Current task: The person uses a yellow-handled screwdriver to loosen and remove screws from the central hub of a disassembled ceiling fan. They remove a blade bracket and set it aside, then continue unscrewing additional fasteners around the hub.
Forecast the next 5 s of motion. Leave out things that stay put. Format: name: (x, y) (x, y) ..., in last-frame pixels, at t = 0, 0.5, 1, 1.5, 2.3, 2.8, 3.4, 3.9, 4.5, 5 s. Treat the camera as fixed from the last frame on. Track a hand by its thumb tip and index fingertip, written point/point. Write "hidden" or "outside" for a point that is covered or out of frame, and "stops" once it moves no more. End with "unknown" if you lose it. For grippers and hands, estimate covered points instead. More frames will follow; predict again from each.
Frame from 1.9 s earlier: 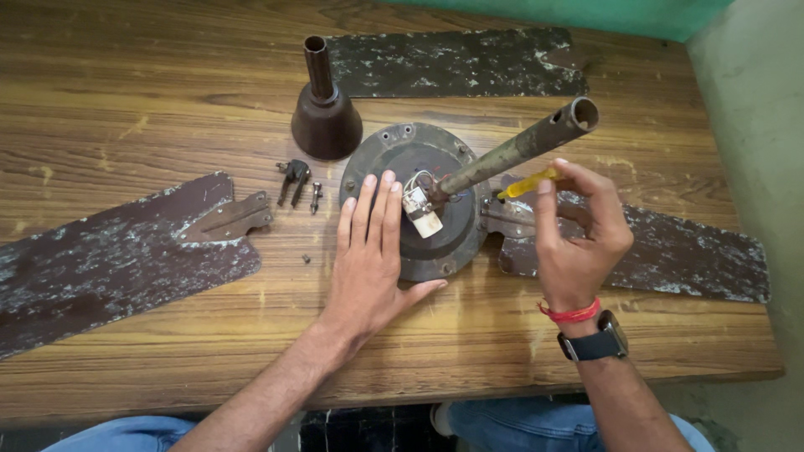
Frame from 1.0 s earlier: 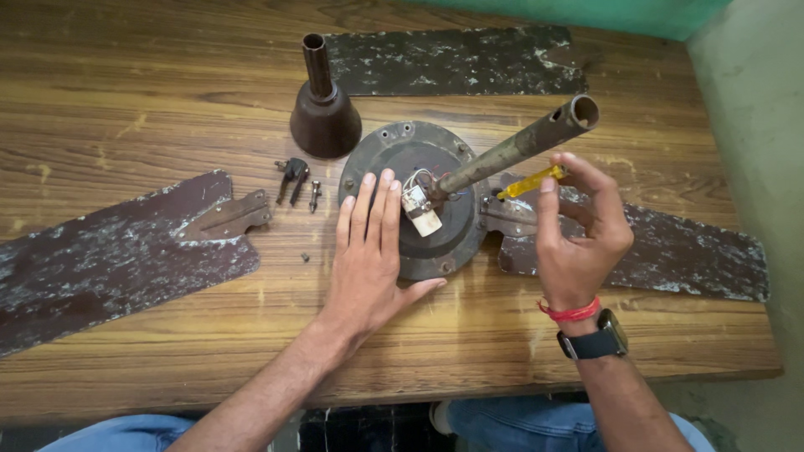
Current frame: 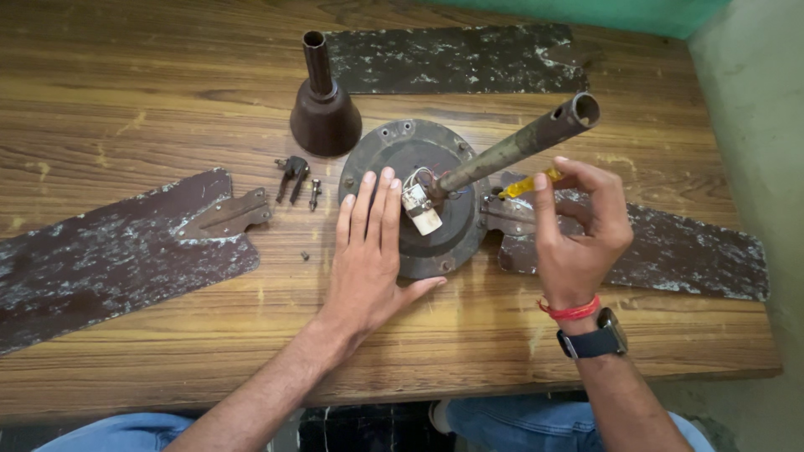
yellow-handled screwdriver: (525, 185) (528, 184) (528, 183) (534, 182) (560, 218) (529, 217) (433, 310) hidden hidden hidden
small metal screw: (487, 200) (487, 200) (487, 199) (487, 200) (488, 198) (489, 202) (388, 316) (359, 313) (357, 308) (353, 306)
left hand: (446, 286)/(392, 184) (444, 286)/(391, 183) (446, 287)/(391, 183) (446, 286)/(391, 183) (444, 285)/(391, 181) (409, 226)/(396, 181) (378, 222)/(392, 194) stops
right hand: (542, 180)/(558, 161) (549, 175)/(563, 155) (548, 179)/(564, 153) (550, 180)/(570, 151) (582, 189)/(558, 176) (493, 210)/(499, 195) (403, 325)/(389, 313) (362, 320)/(362, 308) (363, 317)/(365, 304) (366, 322)/(359, 311)

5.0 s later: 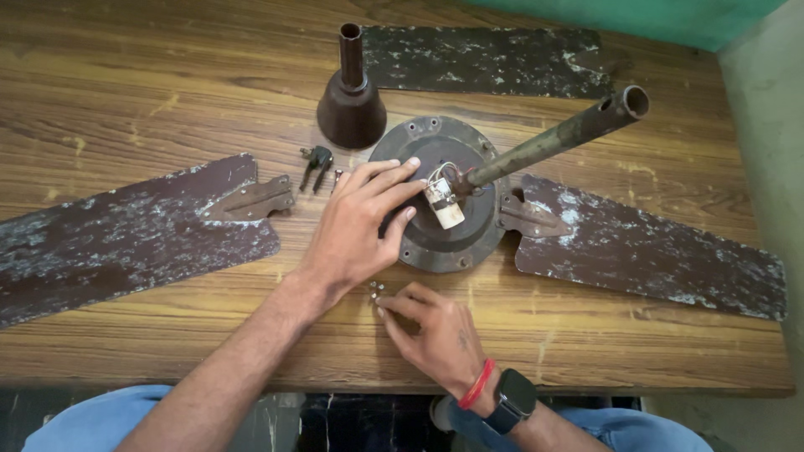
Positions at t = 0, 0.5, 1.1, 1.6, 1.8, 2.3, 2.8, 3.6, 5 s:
yellow-handled screwdriver: hidden hidden (557, 234) (549, 206) (544, 206) stops
left hand: (409, 215)/(422, 186) (409, 215)/(422, 185) (409, 214)/(422, 186) (410, 215)/(423, 186) (410, 215)/(423, 187) (412, 216)/(423, 185) (415, 220)/(423, 186) (432, 250)/(408, 180) (428, 266)/(413, 185)
right hand: (386, 314)/(380, 303) (382, 309)/(377, 298) (579, 225)/(566, 179) (562, 198)/(571, 170) (555, 197)/(563, 173) (554, 197)/(565, 176) (557, 196)/(570, 177) (546, 205)/(566, 170) (564, 210)/(566, 183)

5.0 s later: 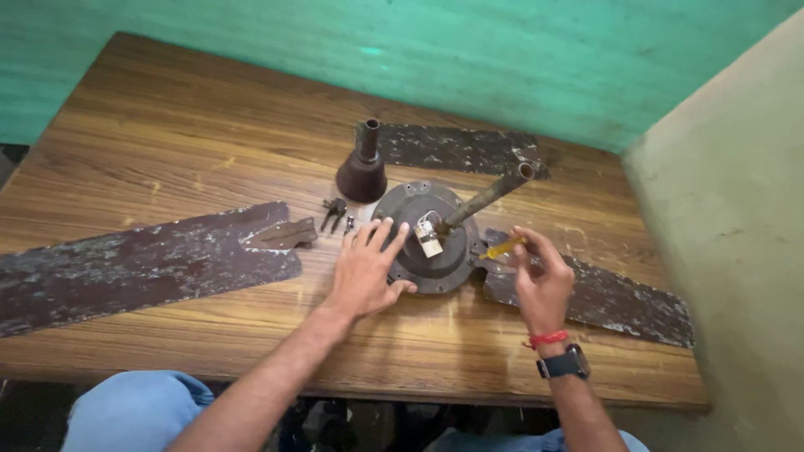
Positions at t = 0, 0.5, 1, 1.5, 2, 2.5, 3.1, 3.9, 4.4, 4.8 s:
yellow-handled screwdriver: (501, 249) (493, 240) (487, 230) (493, 239) stops
right hand: (517, 248)/(517, 228) (497, 243)/(499, 222) (491, 224)/(498, 200) (507, 244)/(508, 223) stops

